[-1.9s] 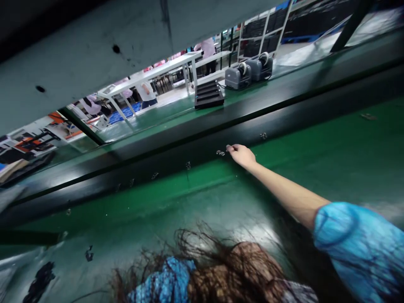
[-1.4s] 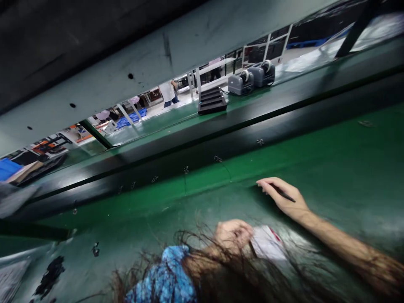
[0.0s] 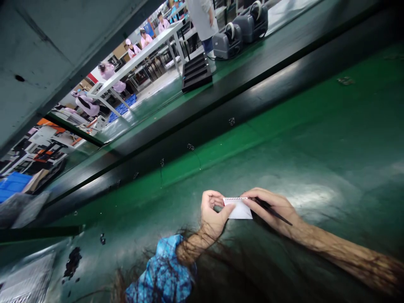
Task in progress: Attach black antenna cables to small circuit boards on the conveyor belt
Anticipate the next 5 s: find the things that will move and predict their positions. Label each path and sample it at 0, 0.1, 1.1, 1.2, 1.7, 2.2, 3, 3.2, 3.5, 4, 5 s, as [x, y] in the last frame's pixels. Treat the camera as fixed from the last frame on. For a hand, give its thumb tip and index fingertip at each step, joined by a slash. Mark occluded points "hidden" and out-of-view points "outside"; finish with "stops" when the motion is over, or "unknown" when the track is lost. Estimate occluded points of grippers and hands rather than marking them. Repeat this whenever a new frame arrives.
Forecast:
black tweezers: [273, 212] [272, 211] [257, 215] [259, 216] [266, 216] [268, 208] [270, 211] [271, 212] [272, 214] [274, 220] [282, 227]
white sticker sheet: [239, 208] [238, 207] [230, 207] [230, 207] [236, 208] [242, 212] [241, 214] [242, 214] [241, 212] [241, 215] [243, 219]
left hand: [234, 205]/[221, 198] [231, 204]/[220, 202] [239, 203]/[232, 209] [239, 202]/[230, 209] [239, 205]/[229, 214] [237, 211]/[237, 208] [236, 209]/[237, 211] [236, 209]/[237, 212] [239, 213]/[238, 209] [236, 210]/[240, 212] [237, 213]/[241, 216]
right hand: [242, 200]/[238, 204] [242, 198]/[238, 202] [235, 205]/[229, 203] [235, 205]/[231, 204] [242, 203]/[238, 207] [240, 206]/[238, 210] [240, 208]/[240, 213] [239, 208]/[240, 213] [241, 206]/[239, 211] [242, 209]/[238, 210] [245, 210]/[240, 216]

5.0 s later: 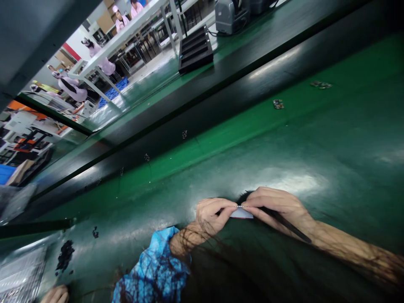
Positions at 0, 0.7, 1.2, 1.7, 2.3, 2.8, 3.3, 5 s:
black tweezers: [284, 222] [284, 223] [286, 220] [288, 226] [282, 198] [265, 127] [243, 129] [314, 243]
white sticker sheet: [241, 213] [238, 212] [239, 212] [240, 212] [245, 209] [256, 210] [258, 205] [248, 242]
small circuit board with cable: [278, 104] [278, 104] [278, 104] [278, 104] [278, 104] [278, 104] [216, 137] [244, 222]
left hand: [235, 207]/[239, 209] [238, 209]/[237, 206] [234, 206]/[236, 210] [239, 210]/[241, 209] [240, 206]/[244, 203] [250, 207]/[255, 201] [247, 203]/[253, 195] [247, 238]/[248, 232]
right hand: [244, 204]/[239, 211] [244, 204]/[240, 212] [245, 202]/[241, 209] [248, 205]/[242, 210] [252, 187]/[243, 185] [247, 114]/[250, 117] [224, 107]/[232, 115] [270, 231]/[277, 238]

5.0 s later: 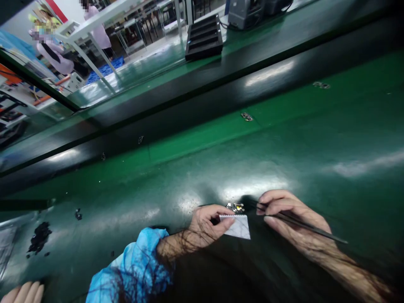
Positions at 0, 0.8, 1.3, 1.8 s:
white sticker sheet: [237, 226] [239, 229] [241, 231] [242, 231]
left hand: [236, 222]/[236, 217] [235, 222]/[242, 226] stops
right hand: [261, 215]/[266, 221] [281, 221]/[274, 237] [283, 221]/[274, 238] [267, 220]/[277, 241]

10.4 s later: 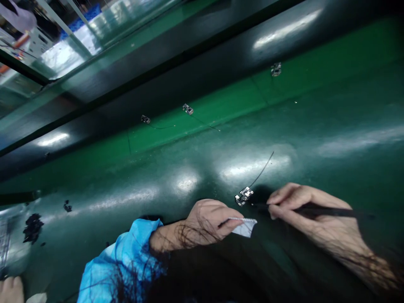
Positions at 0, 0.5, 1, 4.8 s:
black tweezers: [312, 211] [295, 198] [294, 199] [288, 90]
small circuit board with cable: [244, 195] [244, 194] [244, 194] [134, 116]
left hand: [237, 222]/[244, 222] [242, 223]/[241, 221] [238, 223]/[233, 220] unknown
right hand: [265, 200]/[276, 212] [255, 195]/[264, 204] [252, 194]/[264, 205] [266, 87]/[273, 78]

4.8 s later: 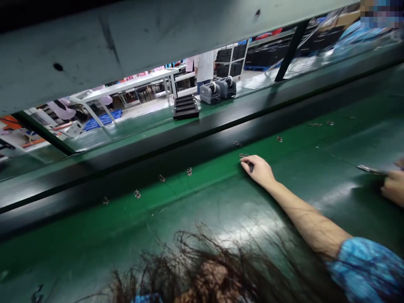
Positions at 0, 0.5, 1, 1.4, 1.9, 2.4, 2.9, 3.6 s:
black tweezers: [251, 167] [247, 158] [254, 258] [283, 269] [293, 284] [294, 285] [281, 256] [272, 254]
white sticker sheet: hidden hidden hidden [247, 294] [250, 298] [251, 302] outside outside
small circuit board with cable: [242, 157] [237, 158] [234, 256] [236, 256] stops
right hand: [236, 164]/[239, 159] [235, 156]/[238, 152] [233, 254]/[229, 247] [285, 282]/[259, 271] [262, 282]/[271, 296] [262, 284]/[273, 299] [250, 258]/[267, 269] [241, 250]/[256, 264]

